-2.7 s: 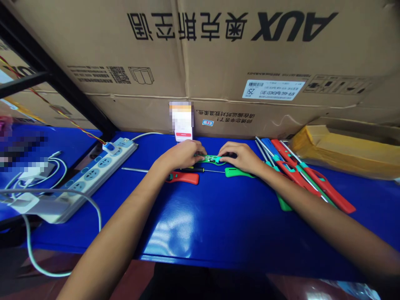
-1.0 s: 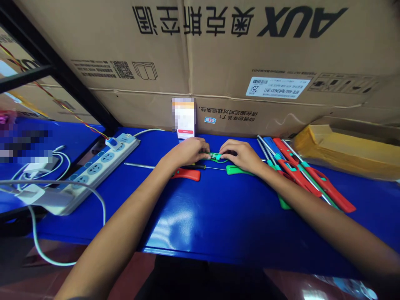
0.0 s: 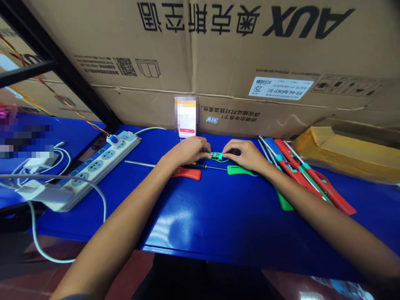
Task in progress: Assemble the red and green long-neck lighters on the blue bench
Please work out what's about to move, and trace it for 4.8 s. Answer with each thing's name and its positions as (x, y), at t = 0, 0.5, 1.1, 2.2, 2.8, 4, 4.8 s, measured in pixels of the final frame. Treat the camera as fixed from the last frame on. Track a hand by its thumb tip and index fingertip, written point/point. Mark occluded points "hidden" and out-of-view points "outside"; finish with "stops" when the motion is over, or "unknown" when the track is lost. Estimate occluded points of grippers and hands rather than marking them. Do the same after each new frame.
left hand: (210, 156)/(210, 155) (210, 156)/(210, 155) (209, 155)/(209, 154) (220, 159)/(223, 158) (218, 159)/(222, 159) (216, 159)/(218, 159) (215, 161)/(220, 157)
right hand: (223, 155)/(223, 157) (223, 155)/(224, 156) (223, 157)/(222, 157) (231, 156)/(226, 157) (231, 157)/(228, 160) (231, 156)/(225, 157) (223, 156)/(223, 157)

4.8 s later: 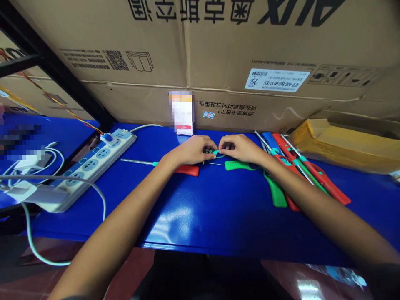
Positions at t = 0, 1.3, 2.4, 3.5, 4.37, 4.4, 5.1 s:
left hand: (212, 157)/(217, 153) (205, 155)/(209, 151) (205, 151)/(210, 149) (202, 153)/(204, 152) (206, 152)/(209, 151) stops
right hand: (220, 151)/(220, 152) (219, 152)/(214, 149) (218, 151)/(211, 151) (219, 152)/(215, 153) stops

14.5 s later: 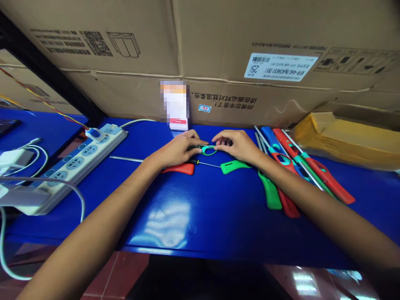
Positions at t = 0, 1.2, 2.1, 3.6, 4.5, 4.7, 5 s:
left hand: (201, 150)/(209, 146) (202, 149)/(202, 146) (189, 147)/(195, 147) (191, 148)/(196, 149) (204, 150)/(209, 150) (203, 150)/(207, 153) (204, 153)/(208, 154)
right hand: (213, 147)/(212, 146) (220, 145)/(217, 147) stops

